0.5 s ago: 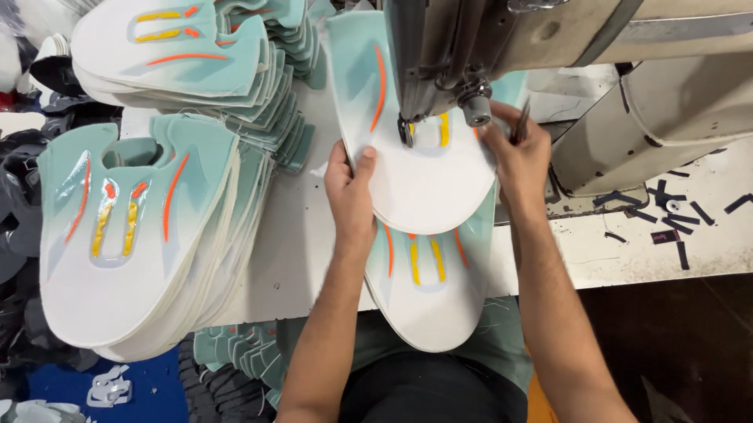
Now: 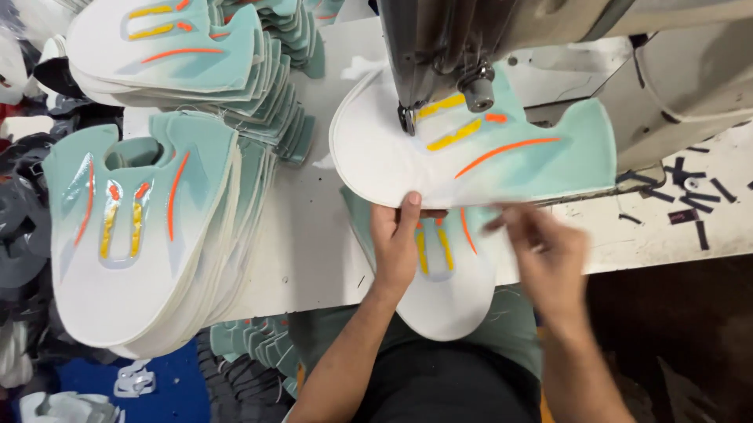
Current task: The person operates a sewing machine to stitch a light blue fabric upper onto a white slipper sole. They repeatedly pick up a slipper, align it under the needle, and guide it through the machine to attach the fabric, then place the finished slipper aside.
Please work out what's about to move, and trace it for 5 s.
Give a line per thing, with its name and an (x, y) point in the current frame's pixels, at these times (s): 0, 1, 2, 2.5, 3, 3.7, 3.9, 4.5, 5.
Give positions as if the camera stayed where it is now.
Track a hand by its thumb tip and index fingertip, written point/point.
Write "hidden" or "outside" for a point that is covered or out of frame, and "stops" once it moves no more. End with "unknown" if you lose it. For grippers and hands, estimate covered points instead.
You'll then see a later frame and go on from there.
mint and white shoe upper: (456, 121) (448, 166) (403, 100) (403, 100) (403, 100) (403, 100) (403, 100) (370, 76) outside
mint and white shoe upper: (434, 249) (434, 249) (426, 254) (451, 253) (440, 227) (438, 163) (449, 166) stops
small metal thread snips: (499, 222) (562, 194) (505, 273) (522, 264) (549, 220) (548, 151) hidden hidden hidden
left hand: (413, 195)/(414, 182) (351, 223)/(339, 201) (397, 279)/(357, 244) (395, 259)/(393, 237) (382, 221)/(380, 195) (374, 163)/(371, 140) (312, 154)/(279, 125) (366, 67)/(357, 32) outside
right hand: (509, 216)/(498, 200) (525, 184)/(547, 137) (488, 267)/(499, 249) (492, 261)/(511, 245) (507, 218)/(512, 189) (521, 156)/(520, 141) (648, 87)/(612, 93) (468, 108)/(461, 99) (496, 97)/(511, 67)

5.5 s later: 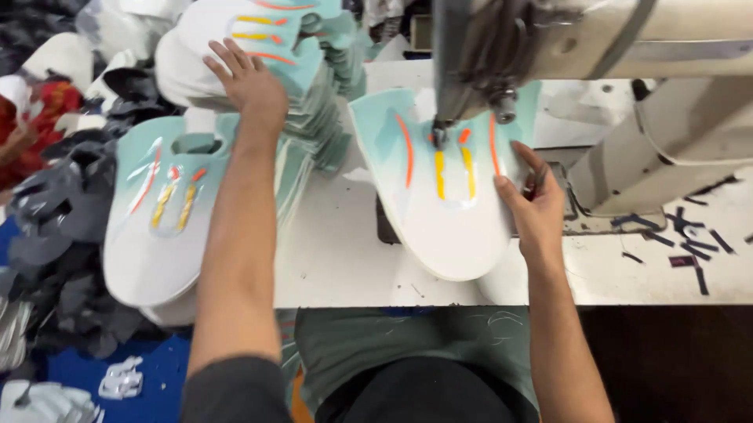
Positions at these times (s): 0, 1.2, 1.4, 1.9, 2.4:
mint and white shoe upper: (260, 31) (260, 10) stops
mint and white shoe upper: (454, 170) (460, 122) (459, 122) (481, 135) (472, 134)
small metal thread snips: (529, 183) (547, 121) (538, 157) (487, 238) (511, 217)
left hand: (269, 84)/(247, 53) (424, 154)/(413, 135) (408, 139)/(411, 130) (434, 187)/(435, 175) (425, 184)/(423, 166)
right hand: (498, 182)/(518, 150) (505, 125)/(511, 108) (504, 148)/(511, 134) (492, 233)/(496, 205) (494, 207)/(507, 174)

